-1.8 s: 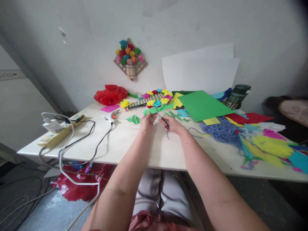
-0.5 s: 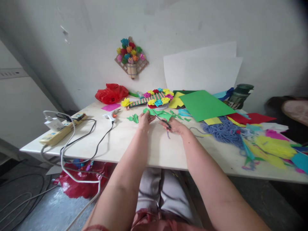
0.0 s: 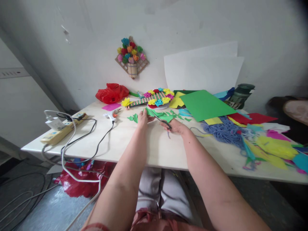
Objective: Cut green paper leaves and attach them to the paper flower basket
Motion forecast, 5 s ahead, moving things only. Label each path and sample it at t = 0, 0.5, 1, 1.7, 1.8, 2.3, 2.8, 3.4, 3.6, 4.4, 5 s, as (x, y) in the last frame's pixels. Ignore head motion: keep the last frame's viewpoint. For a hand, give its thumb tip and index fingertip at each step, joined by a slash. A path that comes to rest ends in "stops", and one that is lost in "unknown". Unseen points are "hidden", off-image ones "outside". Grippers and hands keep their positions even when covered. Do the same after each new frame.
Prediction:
left hand: (146, 107)/(148, 111) (146, 108)/(147, 112) (146, 107)/(147, 112) (145, 109)/(146, 112) (146, 109)/(146, 112) (147, 109)/(146, 112) (146, 107)/(145, 112) (154, 113)/(152, 113) (154, 113)/(151, 113) (152, 110)/(147, 110) (152, 110)/(149, 113)

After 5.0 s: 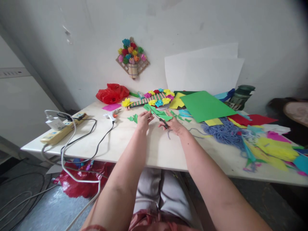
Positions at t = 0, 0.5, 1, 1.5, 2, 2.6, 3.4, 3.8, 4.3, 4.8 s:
small green paper piece: (151, 110) (149, 109) (146, 111) (148, 111) (153, 112) (156, 112) stops
left hand: (152, 110)/(149, 113) (150, 109)/(147, 112) (144, 108)/(142, 112) (146, 108)/(144, 112) (151, 111)/(148, 114) (156, 113)/(153, 116) (156, 112)/(154, 116) (156, 112)/(153, 115) (157, 114)/(154, 115) (157, 114)/(153, 112)
right hand: (160, 123)/(160, 111) (161, 120)/(162, 118) (161, 121)/(161, 116) (163, 120)/(163, 123) stops

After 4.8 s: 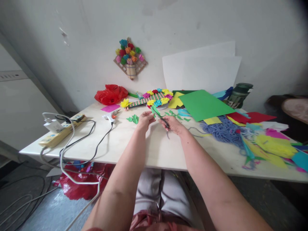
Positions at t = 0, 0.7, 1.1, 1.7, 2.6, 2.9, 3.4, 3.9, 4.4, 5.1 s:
black-handled scissors: (163, 120) (164, 120) (164, 120) (164, 120) (164, 117) (167, 118) (169, 122) stops
small green paper piece: (155, 112) (156, 112) (156, 112) (156, 112) (159, 118) (160, 117) (163, 118) stops
left hand: (155, 114)/(151, 113) (158, 115)/(153, 115) (158, 115)/(153, 115) (157, 115)/(153, 115) (157, 115)/(154, 114) (159, 117)/(157, 115) (161, 120)/(159, 117) (162, 121)/(161, 119) (165, 121)/(163, 120) (162, 117)/(160, 122)
right hand: (157, 121)/(161, 122) (158, 121)/(161, 123) (158, 121)/(162, 123) (158, 121)/(162, 123) (162, 121)/(164, 120) (167, 122)/(168, 121) (170, 121)/(169, 122) (163, 118)/(164, 119) (164, 118)/(165, 118) (163, 115)/(166, 117)

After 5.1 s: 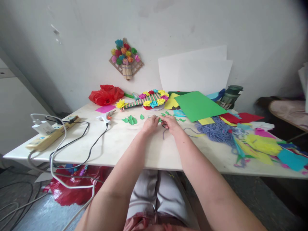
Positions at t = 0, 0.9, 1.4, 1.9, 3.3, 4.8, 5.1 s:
black-handled scissors: (164, 125) (164, 125) (164, 125) (164, 125) (170, 121) hidden (168, 128)
small green paper piece: (160, 119) (163, 118) (163, 119) (136, 115) hidden hidden hidden
left hand: (158, 118)/(156, 123) (162, 117)/(159, 123) (162, 122)/(159, 124) (136, 117)/(136, 118) (147, 119)/(150, 116) (157, 121)/(154, 122) (148, 109)/(157, 114)
right hand: (159, 116)/(162, 118) (165, 113)/(167, 118) (164, 112)/(165, 118) (169, 113)/(168, 117) (174, 122)/(173, 118) (166, 120)/(163, 120) unknown

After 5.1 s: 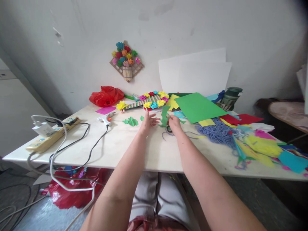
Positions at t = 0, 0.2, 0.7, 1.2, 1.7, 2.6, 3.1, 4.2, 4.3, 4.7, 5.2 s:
long jagged green paper strip: (166, 118) (169, 113) (160, 114) (152, 115) (152, 117) (155, 118) (158, 117) (154, 117) (155, 117) (154, 117) (150, 118)
left hand: (149, 110)/(157, 115) (161, 118)/(160, 116) (164, 119)/(161, 119) (158, 117)/(158, 114) (152, 112)/(157, 115) (154, 117)/(156, 117) (156, 121)/(157, 119) (157, 120)/(157, 121) (156, 120)/(157, 120) stops

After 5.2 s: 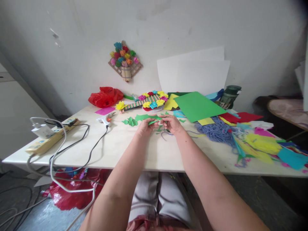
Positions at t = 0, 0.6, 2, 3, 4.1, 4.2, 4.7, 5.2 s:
long jagged green paper strip: (149, 118) (144, 118) (147, 112) stops
left hand: (154, 120)/(156, 116) (153, 119)/(154, 116) (157, 115)/(151, 120) (154, 114)/(149, 119) (154, 114)/(149, 120) (154, 114)/(149, 120) (154, 114)/(149, 119) (156, 115)/(151, 120)
right hand: (162, 119)/(160, 117) (162, 120)/(160, 118) (162, 121)/(164, 120) (154, 120)/(157, 123) (155, 120)/(158, 124) (155, 121)/(158, 123) (155, 120)/(160, 121) (157, 119)/(161, 121)

